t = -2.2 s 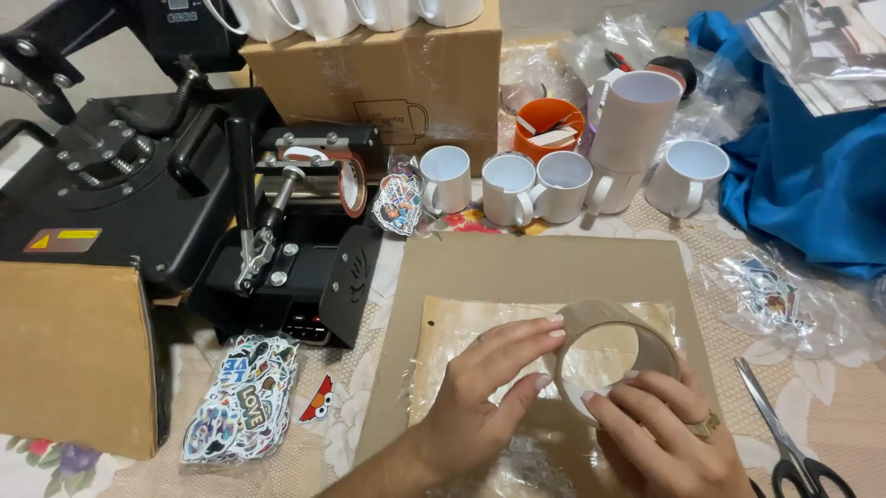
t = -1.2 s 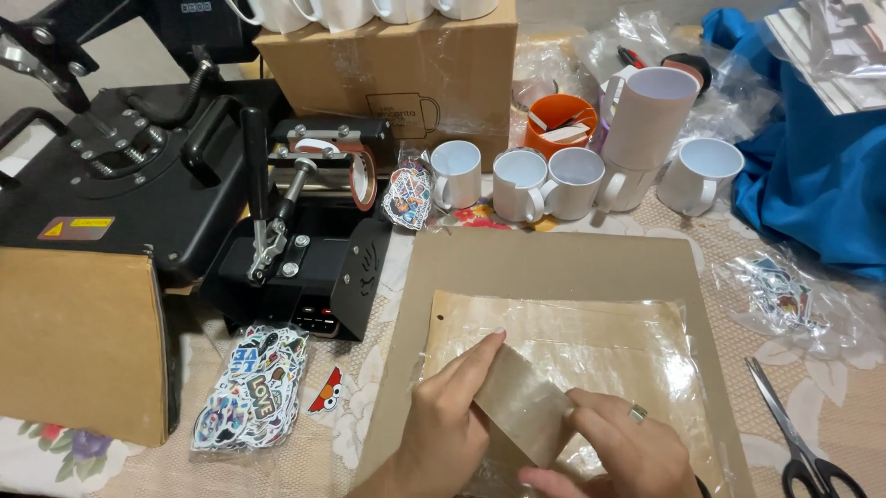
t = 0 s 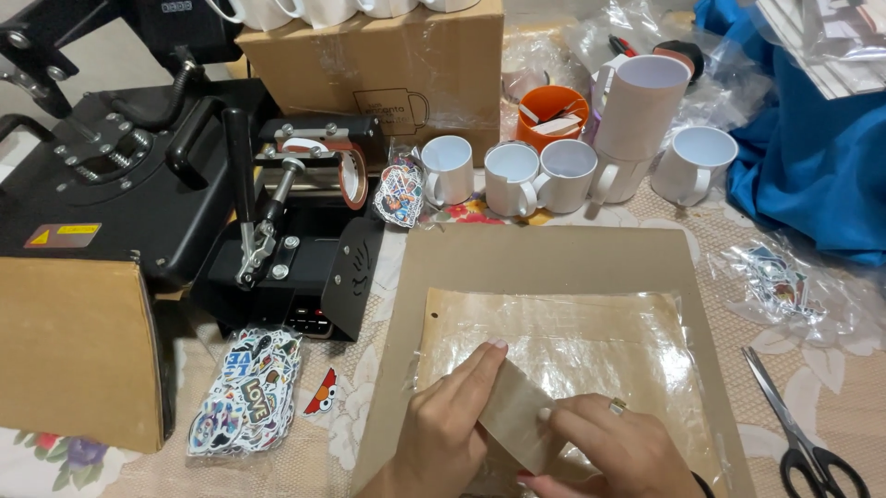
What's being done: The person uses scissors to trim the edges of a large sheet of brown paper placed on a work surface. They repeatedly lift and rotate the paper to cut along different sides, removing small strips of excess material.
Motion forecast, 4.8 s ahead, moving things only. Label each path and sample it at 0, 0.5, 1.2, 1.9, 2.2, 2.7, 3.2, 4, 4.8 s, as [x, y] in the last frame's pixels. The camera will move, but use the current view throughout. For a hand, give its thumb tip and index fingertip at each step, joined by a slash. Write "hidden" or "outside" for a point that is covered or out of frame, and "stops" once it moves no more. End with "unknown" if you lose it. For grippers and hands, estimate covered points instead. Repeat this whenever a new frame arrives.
roll of clear packing tape: [521, 415] [525, 415] [523, 420] [519, 408] [517, 409] [513, 422] [505, 427] [511, 432] [555, 396]
left hand: [484, 390]/[499, 347] [465, 398]/[498, 351] [464, 401]/[494, 356] [460, 417]/[496, 353] [459, 417]/[499, 357] [465, 420]/[505, 361] [454, 423]/[501, 365] [461, 419]/[509, 368] [493, 391]/[498, 383]
right hand: [518, 482]/[547, 425] [526, 483]/[558, 436] [519, 489]/[543, 415] [521, 462]/[542, 448] [520, 470]/[533, 453] [536, 447]/[529, 442] [535, 469]/[518, 459] [538, 459]/[536, 455] [532, 443]/[549, 453]

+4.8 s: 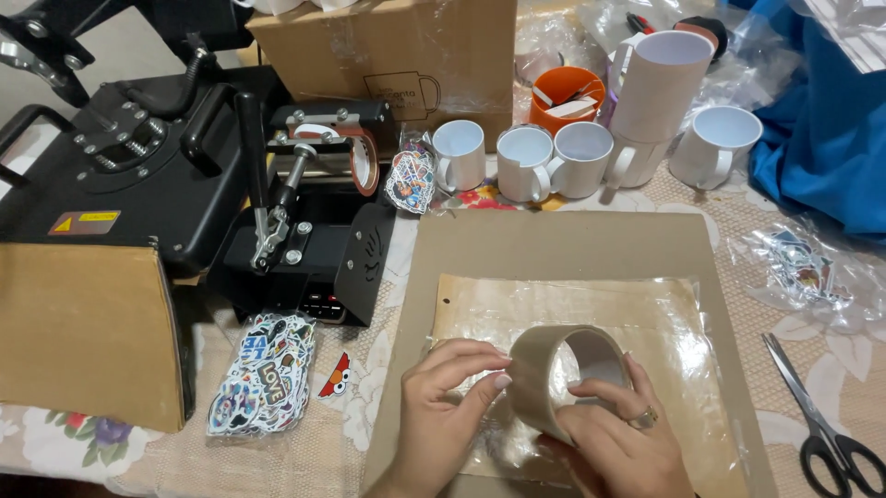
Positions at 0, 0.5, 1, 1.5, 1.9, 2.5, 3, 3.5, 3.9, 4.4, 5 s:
roll of clear packing tape: [570, 380] [552, 381] [574, 381] [596, 398] [593, 392] [588, 390] [575, 378] [572, 379] [568, 374] [564, 364] [627, 259]
black-handled scissors: [815, 419] [815, 419] [815, 419] [815, 419] [815, 419] [829, 432] [837, 434] [674, 371] [661, 355] [658, 351] [664, 264]
left hand: [507, 374]/[512, 367] [489, 374]/[500, 372] [554, 351]/[546, 345] [609, 360]/[607, 368] [591, 355]/[596, 363] [601, 346]/[593, 350] [599, 343]/[594, 351] [597, 338]/[589, 341] [593, 327]/[587, 333] [592, 313]/[588, 317] [438, 318]/[437, 300]
right hand: [546, 427]/[564, 437] [537, 428]/[555, 426] [562, 390]/[603, 418] [574, 399]/[605, 419] [577, 396]/[591, 386] [838, 463]/[841, 396] [836, 479]/[830, 425] [685, 444]/[670, 384] [669, 420]/[651, 368] [658, 403]/[651, 361] [685, 287]/[671, 269]

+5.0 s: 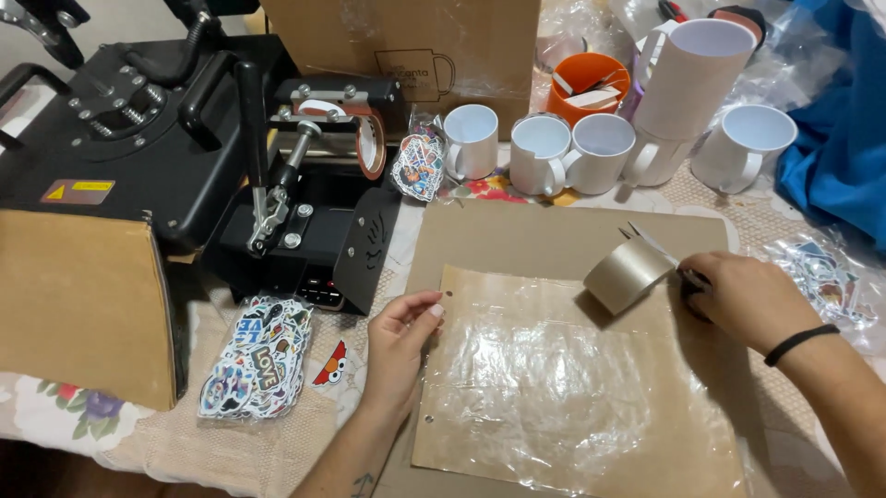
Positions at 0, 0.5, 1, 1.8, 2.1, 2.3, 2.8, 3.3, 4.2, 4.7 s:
roll of clear packing tape: [627, 275] [627, 275] [627, 275] [627, 275] [627, 275] [627, 275] [627, 275] [627, 275] [627, 275] [655, 253]
black-handled scissors: [678, 267] [690, 290] stops
left hand: [440, 312]/[440, 293] [444, 312]/[443, 302] [443, 298]/[418, 271] [437, 288]/[407, 267] [438, 292]/[407, 264] [439, 295]/[409, 262] [437, 294]/[404, 257] [425, 296]/[401, 258] [497, 330]/[445, 276] [508, 350]/[488, 288]
right hand: [699, 293]/[684, 273] [471, 305]/[469, 268] [459, 266]/[458, 249] [451, 271]/[457, 247] [451, 273]/[456, 246] [450, 276]/[466, 246] [445, 276]/[472, 253] [446, 259]/[468, 251] [478, 262]/[476, 247] [606, 291]/[648, 222]

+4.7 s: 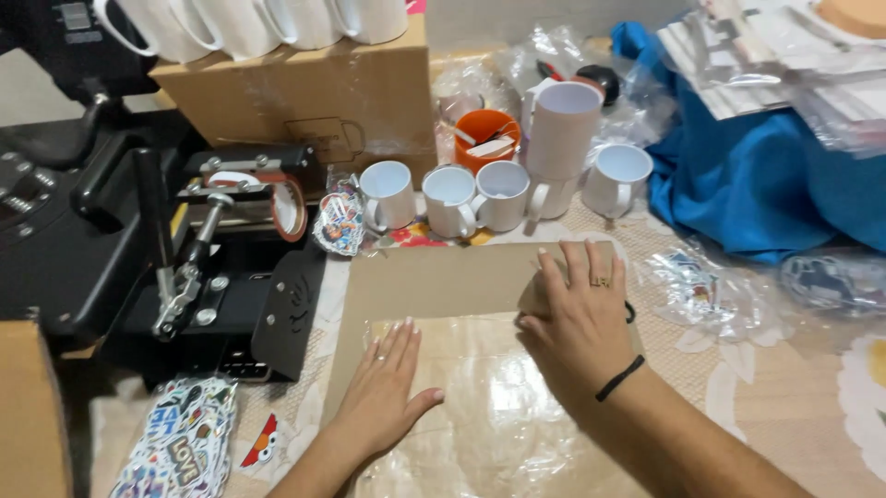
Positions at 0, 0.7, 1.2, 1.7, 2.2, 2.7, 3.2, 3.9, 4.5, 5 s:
roll of clear packing tape: [560, 272] [574, 251] [566, 261] stops
orange plastic cup with cards: [486, 140] [486, 140] [486, 140] [474, 140] [479, 127] [474, 182] [425, 321] [398, 329] [447, 257] [485, 76]
left hand: [443, 390]/[417, 332] [484, 409]/[472, 342] [446, 427]/[425, 358] [433, 420]/[410, 347] [405, 395]/[400, 359] [399, 383]/[384, 353] [429, 365]/[358, 308] [377, 366]/[323, 366] [422, 381]/[348, 311] [374, 355]/[376, 338]
right hand: [520, 320]/[543, 254] [521, 280]/[507, 232] [486, 378]/[476, 335] [485, 159]/[468, 157] [494, 156]/[491, 167] [510, 240]/[488, 220] [491, 402]/[469, 355] [442, 426]/[405, 408] [487, 324]/[466, 293] [493, 97]/[490, 98]

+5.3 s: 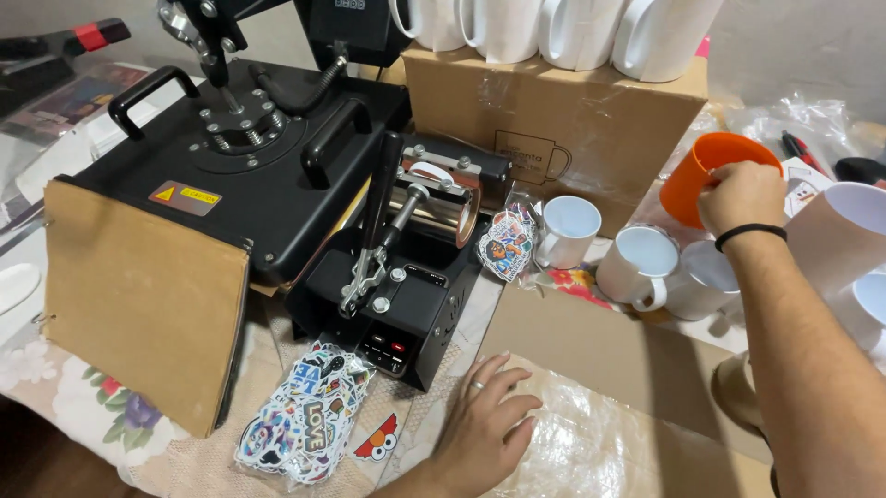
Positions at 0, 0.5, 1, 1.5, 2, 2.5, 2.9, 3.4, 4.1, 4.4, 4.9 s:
black-handled scissors: [826, 485] [826, 485] [826, 485] [826, 485] [826, 485] [826, 485] [826, 485] [885, 481] [874, 473] outside outside
tape-covered brown paper sheet: [609, 450] [609, 450] [608, 481] [613, 480] [599, 494] [605, 454] outside outside outside outside outside
orange plastic cup with cards: [716, 180] [695, 205] [709, 208] stops
left hand: [527, 420]/[539, 407] [533, 420]/[534, 393] [516, 389]/[505, 334] [522, 387]/[523, 365] [507, 378]/[506, 368] [518, 311]/[515, 292] [519, 341]/[514, 334] [517, 411]/[505, 394] [485, 422]/[493, 397] [481, 423]/[469, 427] [494, 425]/[501, 419]
right hand: [727, 197]/[716, 204] [719, 212]/[716, 209] [693, 495]/[713, 438] [736, 483]/[752, 435] outside/[784, 445] outside outside [870, 486]/[859, 450] [869, 484]/[866, 468] outside outside

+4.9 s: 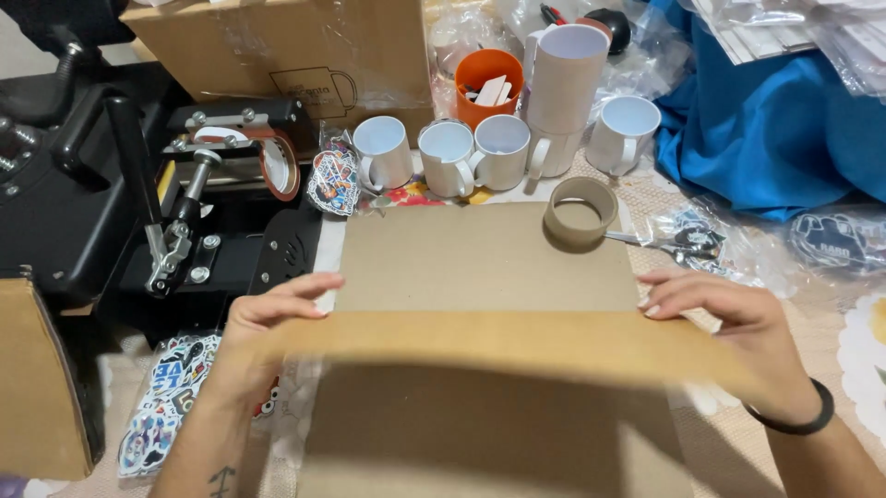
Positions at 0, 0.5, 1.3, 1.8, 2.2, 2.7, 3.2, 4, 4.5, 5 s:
black-handled scissors: [664, 243] [664, 243] [664, 243] [622, 237] [680, 236] [863, 150] [643, 363] [483, 277] [406, 267] [407, 263]
tape-covered brown paper sheet: [491, 343] [480, 350] [480, 392] [478, 385] [475, 388] [484, 385] [479, 387] [475, 381] [479, 378] [482, 377]
left hand: [313, 322]/[320, 316] [332, 369]/[330, 321] [463, 427]/[452, 354] [344, 401]/[308, 374] [326, 395]/[318, 409] [408, 366]/[402, 353] [322, 378]/[316, 363] [364, 319]/[353, 311] [368, 276]/[361, 279] [369, 268]/[371, 271]
right hand: [674, 338]/[657, 321] [638, 386]/[633, 382] [537, 407]/[530, 347] [639, 241]/[620, 227] [700, 235]/[696, 238] outside [609, 359]/[627, 358] [474, 282]/[474, 279] [406, 278]/[401, 273] [397, 283]/[397, 264]

